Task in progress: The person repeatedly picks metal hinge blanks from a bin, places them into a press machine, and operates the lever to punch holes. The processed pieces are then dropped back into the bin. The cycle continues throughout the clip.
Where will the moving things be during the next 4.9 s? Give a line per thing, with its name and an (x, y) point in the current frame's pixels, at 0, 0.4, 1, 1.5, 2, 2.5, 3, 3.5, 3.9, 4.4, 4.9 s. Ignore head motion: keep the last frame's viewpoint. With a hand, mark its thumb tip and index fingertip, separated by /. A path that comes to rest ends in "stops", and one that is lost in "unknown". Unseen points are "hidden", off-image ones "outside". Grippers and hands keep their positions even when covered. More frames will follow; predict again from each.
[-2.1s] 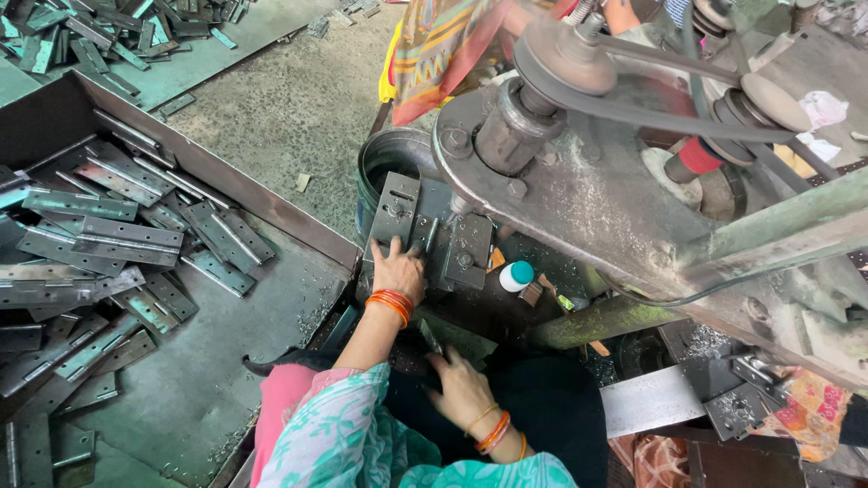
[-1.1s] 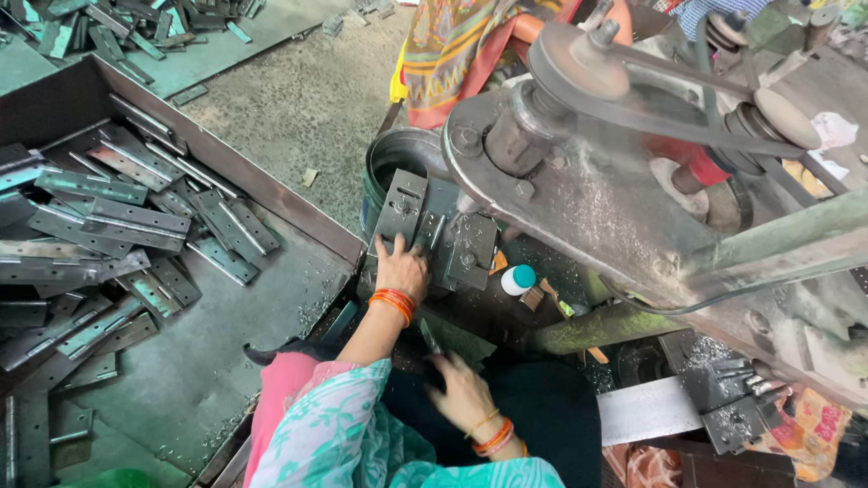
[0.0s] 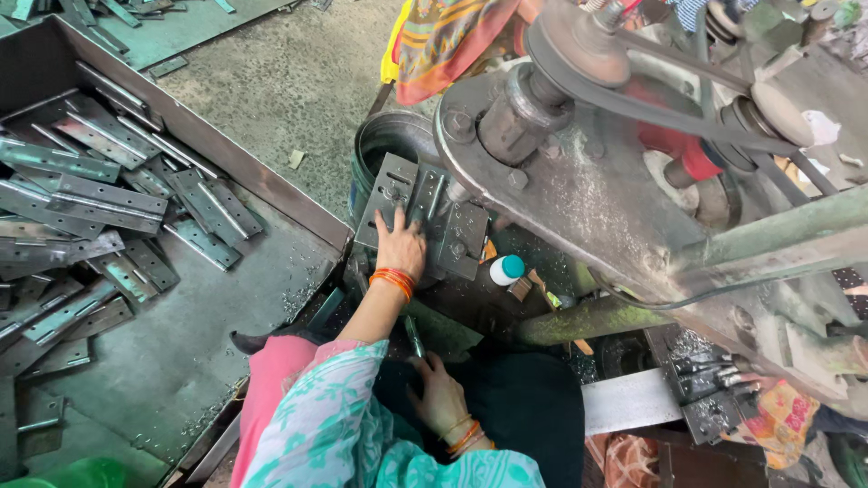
metal lever with black knob: (414, 339) (415, 337) (421, 341) (412, 335) (421, 335) (431, 336) (415, 341) (417, 332) (416, 331) (413, 319) (422, 325)
steel hinge: hidden hidden hidden hidden hidden hidden (250, 294) (216, 320) (204, 318) (388, 220) (433, 222)
shiny silver hinge: (231, 207) (231, 207) (231, 207) (209, 218) (197, 199) (194, 208) (173, 237) stops
left hand: (420, 246)/(417, 238) (423, 249)/(418, 236) (425, 239)/(424, 226) (268, 245)/(260, 236) (242, 227)/(225, 207) (255, 211)/(224, 194) (267, 316)/(259, 286) (247, 333)/(199, 315) (228, 325)/(188, 303) (389, 241)/(382, 201) (413, 296)/(412, 266)
right hand: (413, 395)/(413, 364) (409, 383)/(413, 352) (415, 396)/(418, 364) (416, 370)/(421, 345) (431, 378)/(432, 348) (445, 382)/(445, 352) (425, 378)/(427, 355) (422, 369)/(426, 348) (418, 366)/(423, 346) (415, 367)/(420, 344) (421, 370)/(424, 343)

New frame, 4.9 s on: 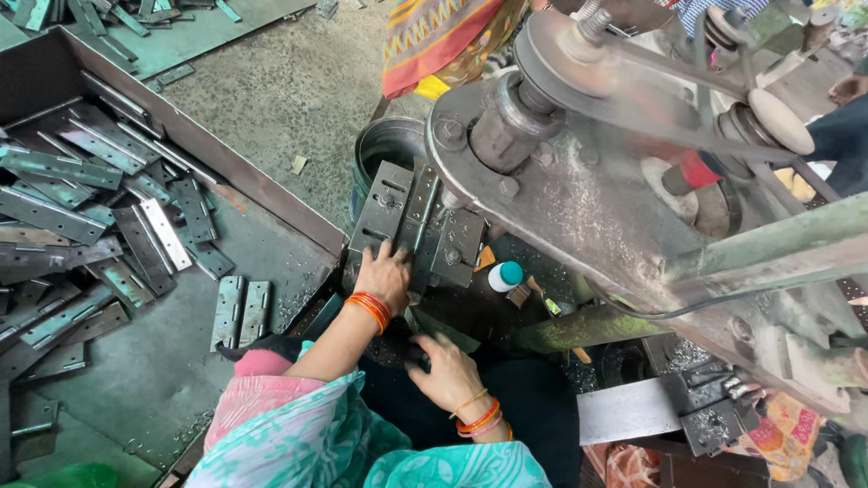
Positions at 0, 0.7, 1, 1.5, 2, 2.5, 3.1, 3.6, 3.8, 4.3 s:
metal lever with black knob: (411, 323) (408, 348) (410, 346) (414, 332) (414, 328) (411, 349) (411, 350) (409, 329) (411, 331) (425, 344)
steel hinge: (423, 221) (426, 208) (429, 207) (426, 201) (426, 210) (427, 206) (433, 196) (417, 236) (414, 246) (421, 265)
left hand: (403, 295)/(402, 265) (401, 271)/(404, 257) (404, 270)/(405, 255) (408, 255)/(407, 247) (414, 247)/(412, 242) (417, 257)/(415, 243) (420, 239)/(418, 228) (404, 287)/(400, 282) (401, 291)/(397, 279) (394, 266)/(399, 250)
right hand: (410, 367)/(413, 341) (405, 404)/(408, 366) (406, 401)/(409, 367) (417, 380)/(420, 348) (414, 374)/(420, 343) (405, 400)/(408, 370) (402, 409)/(405, 375) (409, 368)/(412, 345) (410, 366)/(416, 341) (448, 309)/(462, 282)

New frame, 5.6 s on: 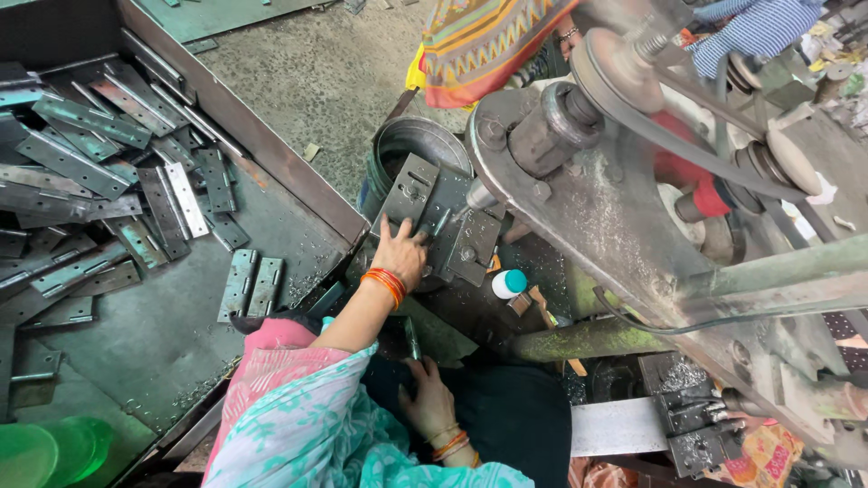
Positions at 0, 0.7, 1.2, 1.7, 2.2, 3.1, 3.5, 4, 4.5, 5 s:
metal lever with black knob: (412, 339) (413, 336) (406, 346) (416, 337) (413, 329) (413, 323) (415, 322) (414, 317) (415, 315) (412, 337)
steel hinge: (438, 228) (441, 210) (443, 203) (451, 191) (446, 196) (446, 196) (446, 196) (446, 196) hidden hidden
steel hinge: (237, 285) (237, 285) (237, 285) (237, 285) (237, 285) (240, 275) (205, 298) (379, 218) (440, 200) (444, 195)
left hand: (415, 264)/(418, 250) (421, 251)/(421, 244) (428, 248)/(425, 240) (435, 236)/(432, 225) (370, 232)/(376, 207) (225, 306)/(220, 277) (207, 332)/(185, 297) (372, 260)/(369, 227) (415, 266)/(420, 256) (417, 265)/(431, 248)
right hand: (401, 388)/(407, 356) (408, 381)/(414, 353) (395, 397)/(401, 367) (408, 382)/(414, 352) (413, 370)/(419, 345) (412, 364)/(417, 343) (413, 363)/(420, 342) (410, 358)/(416, 336) (410, 360)/(417, 333) (402, 388)/(407, 358)

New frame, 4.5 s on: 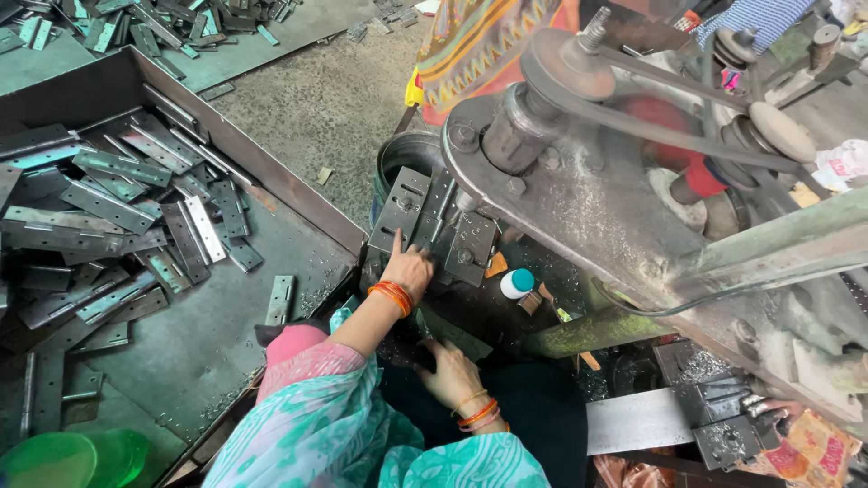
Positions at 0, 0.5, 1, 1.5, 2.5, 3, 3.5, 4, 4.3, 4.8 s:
metal lever with black knob: (420, 324) (420, 346) (424, 324) (418, 348) (422, 329) (423, 344) (418, 327) (420, 327) (435, 342) (435, 342)
steel hinge: (437, 211) (440, 206) (443, 206) (444, 197) (445, 201) (451, 199) (430, 235) (434, 250) (441, 268) (440, 262)
left hand: (419, 277)/(424, 267) (421, 276)/(433, 259) (424, 263)/(423, 258) (426, 253)/(425, 246) (435, 252)/(430, 242) (439, 241)/(436, 231) (418, 279)/(415, 275) (416, 286)/(417, 275) (419, 262)/(421, 249) (414, 261)/(418, 232)
right hand: (418, 369)/(424, 342) (412, 397)/(416, 367) (424, 367)/(429, 342) (411, 395)/(414, 367) (422, 375)/(426, 348) (412, 395)/(417, 369) (418, 364)/(423, 341) (419, 356)/(430, 334) (469, 306)/(479, 285) (460, 295)/(461, 277)

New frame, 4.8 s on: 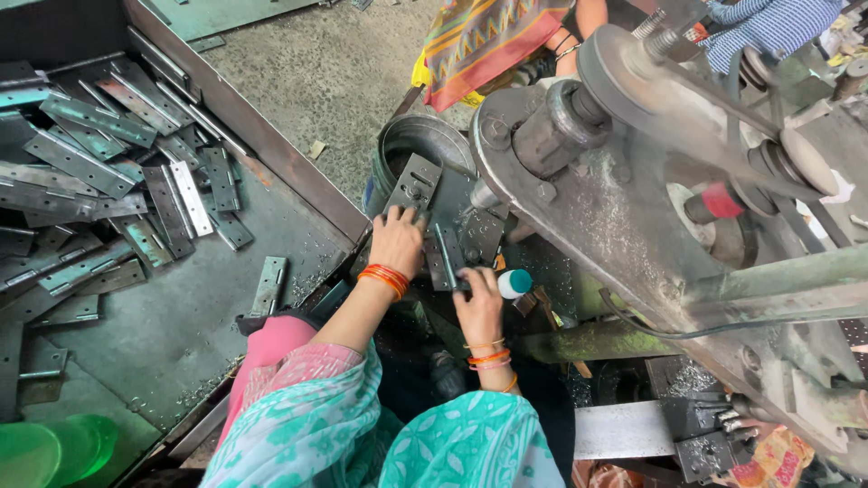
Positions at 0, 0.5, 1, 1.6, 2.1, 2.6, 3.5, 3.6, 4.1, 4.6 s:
metal lever with black knob: (434, 342) (434, 342) (420, 321) (419, 318) (417, 334) (411, 345) (418, 337) (416, 332) (408, 321) (412, 319)
steel hinge: (443, 256) (438, 242) (439, 230) (443, 220) (445, 213) (450, 206) (446, 195) stops
steel hinge: (270, 285) (270, 285) (270, 285) (270, 285) (270, 285) (270, 285) (270, 285) (270, 285) (270, 274) (249, 258)
left hand: (415, 252)/(422, 222) (419, 278)/(417, 252) (420, 262)/(421, 248) (426, 253)/(424, 244) (431, 248)/(428, 239) (438, 247)/(434, 236) (411, 236)/(411, 210) (364, 235)/(364, 208) (275, 288)/(262, 264) (248, 277)/(249, 252)
right hand: (459, 291)/(462, 272) (432, 330)/(440, 301) (420, 362)/(427, 331) (419, 362)/(426, 334) (409, 380)/(413, 352) (394, 396)/(404, 365) (414, 384)/(421, 352) (415, 372)/(420, 347) (411, 359)/(415, 337) (411, 356)/(418, 335)

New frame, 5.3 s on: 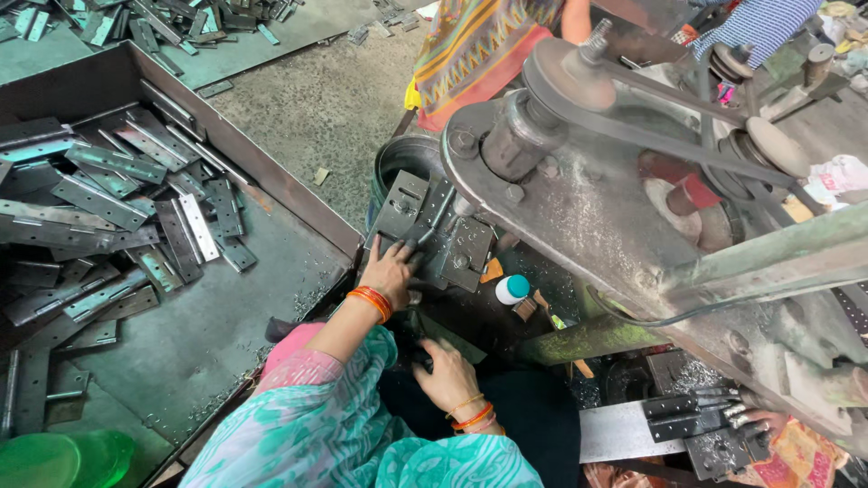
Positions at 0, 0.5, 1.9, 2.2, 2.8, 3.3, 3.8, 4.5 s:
metal lever with black knob: (416, 327) (418, 329) (421, 333) (413, 351) (416, 344) (417, 339) (417, 340) (417, 332)
steel hinge: (434, 217) (438, 216) (441, 218) (440, 212) (440, 209) (442, 208) (442, 205) (430, 247)
left hand: (414, 297)/(420, 253) (418, 288)/(432, 257) (426, 256)/(425, 251) (431, 251)/(430, 246) (434, 245)/(428, 232) (434, 247)/(430, 230) (432, 249)/(427, 238) (416, 291)/(414, 278)
right hand: (415, 365)/(420, 342) (415, 375)/(419, 353) (421, 377)/(426, 351) (408, 402)/(412, 369) (416, 387)/(420, 357) (419, 389)/(421, 360) (414, 388)/(415, 358) (416, 363)/(426, 342)

